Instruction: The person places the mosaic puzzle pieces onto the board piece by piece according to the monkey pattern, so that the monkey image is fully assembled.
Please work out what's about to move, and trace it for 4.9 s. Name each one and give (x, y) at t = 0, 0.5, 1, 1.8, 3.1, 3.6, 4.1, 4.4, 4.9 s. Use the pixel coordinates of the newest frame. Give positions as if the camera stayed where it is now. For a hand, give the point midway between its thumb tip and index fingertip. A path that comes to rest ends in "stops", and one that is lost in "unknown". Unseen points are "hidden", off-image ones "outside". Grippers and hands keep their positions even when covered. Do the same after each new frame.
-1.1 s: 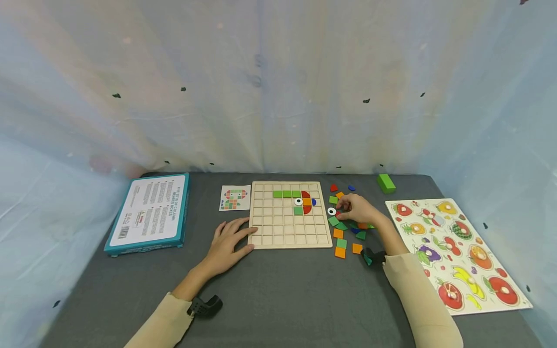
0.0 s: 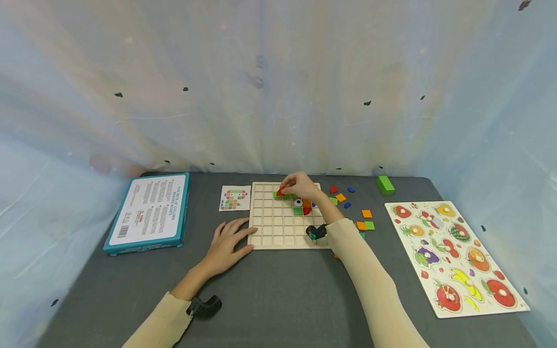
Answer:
red quarter-circle tile: (281, 192) (268, 194) stops
orange square tile: (360, 226) (360, 226) (360, 226) (360, 226) (308, 208) (269, 201) stops
right hand: (278, 191) (264, 192) (263, 195) (266, 210) (306, 206) (265, 198) (261, 201) (259, 204) (262, 214)

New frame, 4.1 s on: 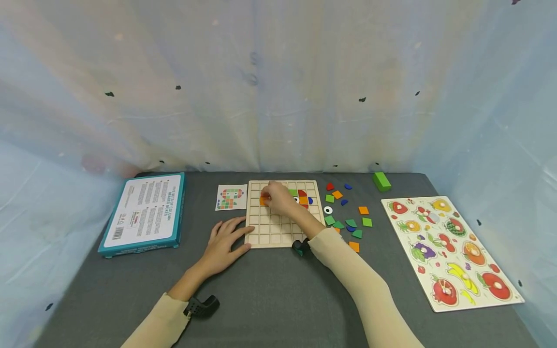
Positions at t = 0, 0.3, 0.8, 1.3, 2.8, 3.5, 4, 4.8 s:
blue semicircle tile: (347, 187) (347, 187) (347, 187) (348, 185) (280, 176) (283, 179) (265, 191) (256, 202)
right hand: (258, 200) (256, 203) (259, 213) (340, 187) (274, 176) (279, 179) (262, 188) (250, 197)

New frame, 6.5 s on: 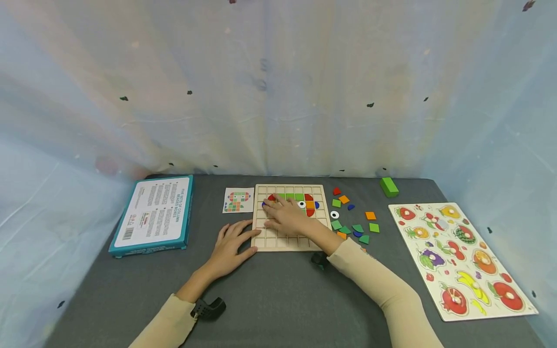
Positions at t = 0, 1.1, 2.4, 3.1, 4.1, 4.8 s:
round white eye tile: (334, 215) (334, 215) (334, 215) (334, 215) (305, 194) (282, 203)

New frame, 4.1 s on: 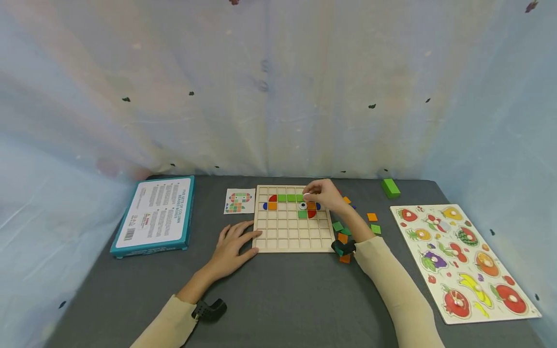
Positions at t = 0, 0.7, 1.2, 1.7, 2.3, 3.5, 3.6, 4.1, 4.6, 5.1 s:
round white eye tile: (306, 195) (283, 204) stops
light green square tile: (376, 229) (376, 229) (376, 229) (376, 229) (375, 228) (282, 213) stops
right hand: (301, 195) (277, 204) (279, 201) (281, 211) (367, 231) (278, 212) (277, 212) (278, 213) (327, 190) (331, 187)

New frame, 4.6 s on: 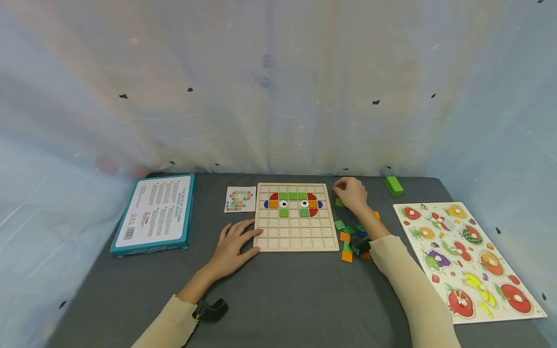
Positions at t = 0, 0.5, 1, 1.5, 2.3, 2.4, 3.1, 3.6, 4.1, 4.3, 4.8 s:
red quarter-circle tile: (338, 190) (337, 190) (339, 190) (339, 190) (338, 190) (338, 190) (331, 183) (275, 212) stops
right hand: (329, 188) (333, 185) (281, 227) (308, 201) (336, 191) (336, 191) (322, 185) (270, 209) (270, 212) (266, 225) (265, 234)

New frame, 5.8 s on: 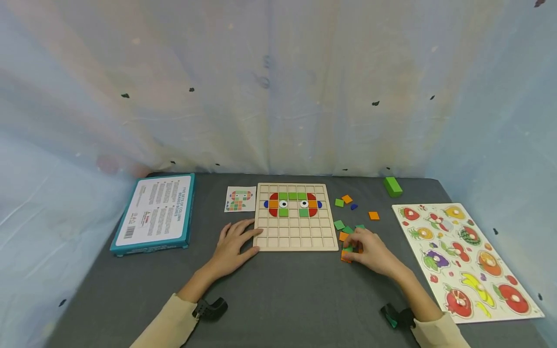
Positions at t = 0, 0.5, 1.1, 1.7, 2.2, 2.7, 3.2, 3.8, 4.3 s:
orange square tile: (346, 256) (346, 254) (313, 234) (283, 221) stops
orange square tile: (373, 216) (373, 216) (373, 216) (373, 216) (373, 216) (373, 214) (351, 210) (293, 222) (293, 223)
right hand: (339, 253) (340, 259) (306, 237) (277, 219) (286, 220) (362, 210) (346, 210) (290, 221) (289, 222)

